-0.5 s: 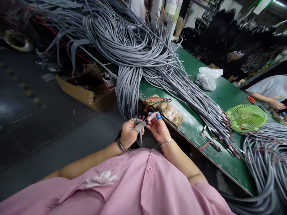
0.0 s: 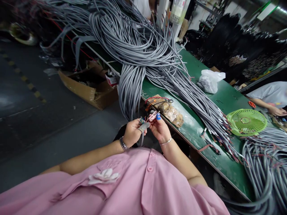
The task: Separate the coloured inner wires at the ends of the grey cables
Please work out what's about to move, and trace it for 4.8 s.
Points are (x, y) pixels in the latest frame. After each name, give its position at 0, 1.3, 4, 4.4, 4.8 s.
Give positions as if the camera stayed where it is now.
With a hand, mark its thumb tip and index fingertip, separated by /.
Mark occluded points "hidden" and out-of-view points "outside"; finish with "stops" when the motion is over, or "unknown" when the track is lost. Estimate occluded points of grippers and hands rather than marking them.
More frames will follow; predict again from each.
bunch of grey cables: hidden hidden (101, 136) (125, 133) (153, 149)
single grey cable: (143, 133) (141, 127) hidden hidden hidden
left hand: (148, 126)/(147, 126) (154, 112)/(155, 110) (103, 154)/(103, 161) (134, 150)/(137, 148) (147, 158)/(151, 147)
right hand: (157, 113)/(152, 115) (187, 119)/(183, 120) (186, 122)/(183, 118) (160, 145)/(158, 137) (142, 160)/(142, 153)

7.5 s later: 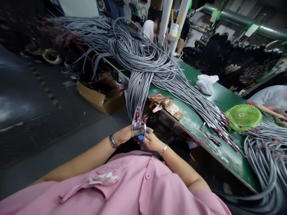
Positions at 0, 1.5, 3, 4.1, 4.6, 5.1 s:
bunch of grey cables: (138, 125) (136, 119) (134, 117) (137, 117) (137, 116) (142, 108)
left hand: (144, 131)/(150, 131) (144, 123)/(148, 126) (144, 123)/(142, 126) (145, 124)/(143, 127) (145, 122)/(143, 125) (148, 115)/(147, 116)
right hand: (140, 138)/(137, 143) (144, 133)/(136, 139) (147, 120)/(148, 121) (155, 113)/(155, 116) (152, 117)/(153, 119) (160, 107)/(156, 111)

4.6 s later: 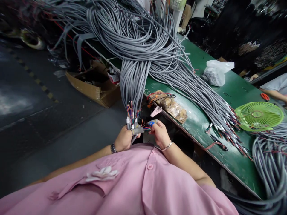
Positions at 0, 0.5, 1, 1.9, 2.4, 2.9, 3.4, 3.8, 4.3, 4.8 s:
bunch of grey cables: (132, 122) (136, 115) (139, 114) (138, 114) (140, 113) (139, 114) (136, 114) (138, 113) (133, 117) (137, 116)
left hand: (143, 130)/(140, 133) (144, 124)/(144, 125) (147, 124)/(147, 124) (147, 123)/(146, 124) (148, 122)/(148, 123) (148, 124)/(147, 124) (147, 123)/(145, 124) (148, 122)/(146, 123) (145, 125)/(144, 126) (148, 123)/(147, 126)
right hand: (151, 123)/(152, 125) (160, 112)/(155, 115) (162, 108)/(155, 111) (160, 110)/(155, 112) (161, 109)/(153, 113) (165, 108)/(154, 111) (163, 111)/(156, 114) (163, 108)/(156, 111) (162, 109)/(156, 112) (161, 109)/(156, 111)

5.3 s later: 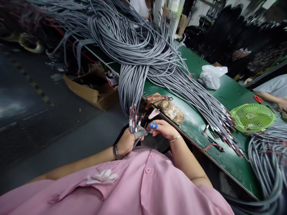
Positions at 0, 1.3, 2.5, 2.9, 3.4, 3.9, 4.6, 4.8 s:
bunch of grey cables: (134, 125) (130, 123) (129, 124) (132, 125) (131, 121) (136, 116) (132, 121) (132, 118)
left hand: (145, 132)/(143, 135) (142, 128)/(141, 131) (140, 130)/(140, 132) (142, 133)/(142, 133) (142, 129)/(141, 131) (145, 125)/(145, 124) stops
right hand: (152, 125)/(151, 128) (144, 125)/(147, 127) (144, 127)/(144, 127) (143, 127)/(144, 127) (160, 115)/(152, 121) (159, 110)/(152, 114) (158, 112)/(153, 114) (160, 112)/(154, 116)

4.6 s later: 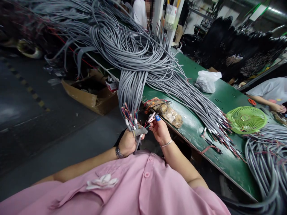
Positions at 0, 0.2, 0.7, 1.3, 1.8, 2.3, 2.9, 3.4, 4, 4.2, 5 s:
bunch of grey cables: (132, 124) (132, 121) (134, 121) (133, 129) (134, 127) (134, 126) (128, 123) (131, 125) (137, 121) (135, 122) (133, 122)
left hand: (144, 130)/(143, 131) (145, 128)/(144, 129) (147, 129)/(144, 131) (145, 135)/(142, 139) (145, 133)/(143, 136) (144, 132)/(143, 135) (139, 127)/(139, 129) (143, 130)/(142, 130) (147, 128)/(145, 130) (145, 129)/(144, 130) (144, 128)/(142, 129)
right hand: (157, 115)/(152, 118) (159, 115)/(153, 119) (159, 113)/(152, 116) (147, 130)/(147, 131) (146, 132)/(147, 129) (145, 128)/(147, 130) (145, 130)/(146, 130) (159, 117)/(151, 122) (158, 113)/(152, 118) (160, 114)/(150, 120) (158, 114)/(152, 119)

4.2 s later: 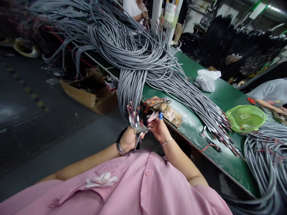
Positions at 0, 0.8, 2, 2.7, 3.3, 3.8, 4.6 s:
bunch of grey cables: (135, 121) (132, 121) (140, 128) (135, 126) (137, 128) (133, 124) (137, 120)
left hand: (144, 128)/(144, 129) (144, 127)/(142, 128) (147, 136)/(144, 140) (146, 132)/(144, 136) (145, 137)/(145, 136) (143, 132)/(141, 133) (146, 128)/(145, 127)
right hand: (160, 113)/(150, 119) (157, 114)/(151, 118) (145, 131)/(145, 131) (147, 131)/(148, 130) (147, 130)/(147, 130) (159, 119)/(153, 124) (159, 113)/(152, 117)

